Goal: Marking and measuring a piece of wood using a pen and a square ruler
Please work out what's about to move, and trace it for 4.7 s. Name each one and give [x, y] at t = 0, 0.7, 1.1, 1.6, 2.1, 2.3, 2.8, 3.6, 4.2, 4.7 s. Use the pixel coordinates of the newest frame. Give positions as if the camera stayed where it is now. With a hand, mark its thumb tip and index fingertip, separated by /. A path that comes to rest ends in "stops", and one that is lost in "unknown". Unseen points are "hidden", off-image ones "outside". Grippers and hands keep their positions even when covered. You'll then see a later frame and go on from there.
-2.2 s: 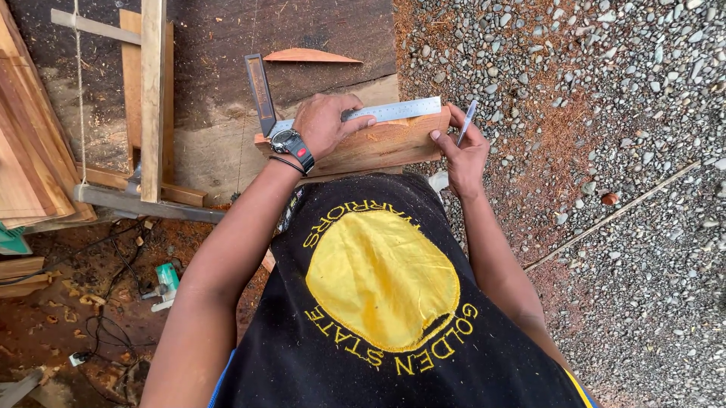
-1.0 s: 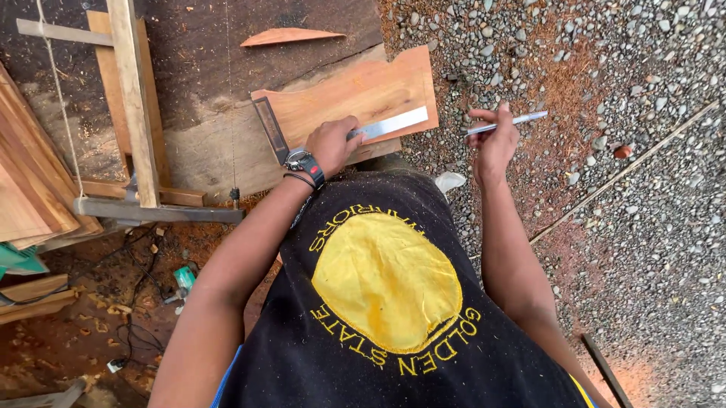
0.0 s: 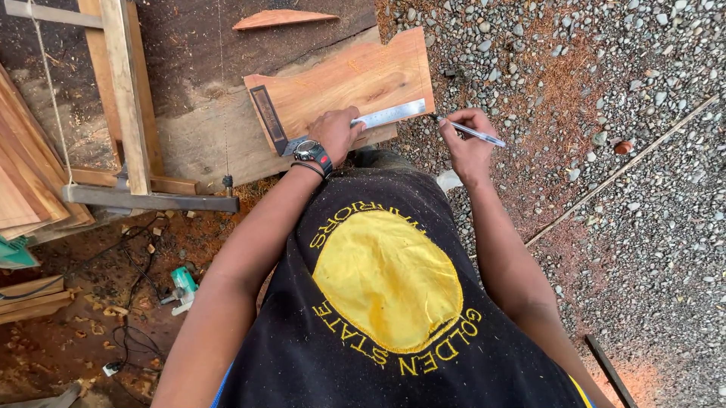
metal try square with dark handle: [346, 126] [348, 126] [348, 126] [347, 125] [348, 108] [362, 82] [394, 73] [399, 66] stops
white ballpoint pen: [471, 131] [453, 130] [453, 129] [452, 128] [460, 125] [425, 132] [426, 124] [468, 148] [449, 146] [449, 144]
left hand: [363, 124]/[357, 124] [364, 123]/[358, 124] [363, 123]/[356, 125] [362, 122]/[357, 124] [360, 101]/[356, 105] [355, 48]/[359, 62] [392, 142]/[390, 116] [402, 139]/[411, 120] stops
right hand: [441, 118]/[449, 115] [427, 121]/[425, 120] [426, 121]/[425, 121] [424, 119]/[424, 119] [435, 112]/[427, 108] [401, 125]/[400, 114] [406, 116]/[406, 103] [455, 127]/[450, 115] [434, 129]/[427, 122] [435, 128]/[428, 120]

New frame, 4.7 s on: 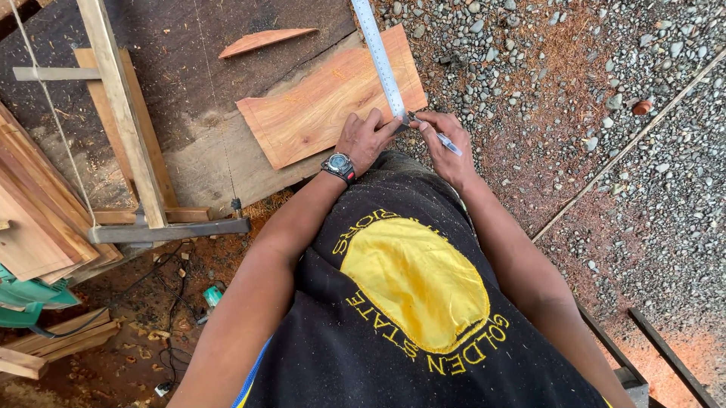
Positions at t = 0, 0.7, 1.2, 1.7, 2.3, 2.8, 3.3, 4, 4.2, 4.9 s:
shaped reddish wooden board: [332, 100] [332, 100] [332, 100] [331, 108] [330, 106] [322, 116] [322, 116] [322, 116] [322, 116] [318, 121]
metal try square with dark handle: [382, 65] [382, 64] [349, 72] [230, 20] [218, 14] [238, 56] stops
white ballpoint pen: [439, 136] [438, 135] [449, 123] [438, 115] [438, 120] [437, 123] [420, 129] [488, 145] [493, 154] [410, 96]
thin curved wood offcut: [265, 40] [265, 40] [265, 40] [265, 40] [275, 14] [342, 96] [367, 127] [307, 38] [309, 52] [309, 52]
left hand: [394, 136]/[403, 117] [396, 135]/[405, 115] [361, 130]/[359, 118] [217, 62]/[188, 36] [263, 23]/[264, 12] [343, 121]/[351, 100] [342, 138]/[339, 126] [272, 54]/[267, 62] [270, 51]/[246, 54] [308, 118]/[278, 94]
right hand: [423, 122]/[415, 116] [421, 123]/[415, 116] [434, 106]/[426, 94] [416, 105]/[417, 100] [416, 111]/[413, 102] [421, 100]/[415, 90] [404, 123]/[404, 116] [470, 126]/[471, 122] [478, 134]/[477, 130] [388, 111]/[393, 75]

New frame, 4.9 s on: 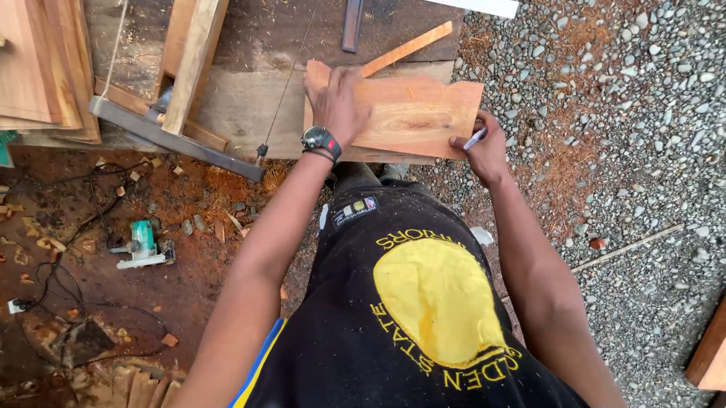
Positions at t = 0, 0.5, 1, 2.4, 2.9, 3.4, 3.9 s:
shaped reddish wooden board: [392, 116] [389, 138] [386, 146] [393, 144] [378, 140] [372, 139] [372, 140]
white ballpoint pen: [474, 138] [476, 164] [474, 165] [470, 161] [467, 151] [456, 161] [443, 180]
left hand: [374, 108]/[360, 72] [448, 145]/[433, 126] [441, 119]/[437, 135] [378, 115]/[376, 117] [262, 149]/[262, 148] [116, 156]/[116, 153] [107, 123]/[95, 105]
right hand: [451, 141]/[468, 113] [451, 158]/[476, 138] [453, 158]/[473, 142] [452, 151]/[466, 130] [444, 144]/[465, 125] [434, 145]/[456, 153] [428, 163]/[448, 167]

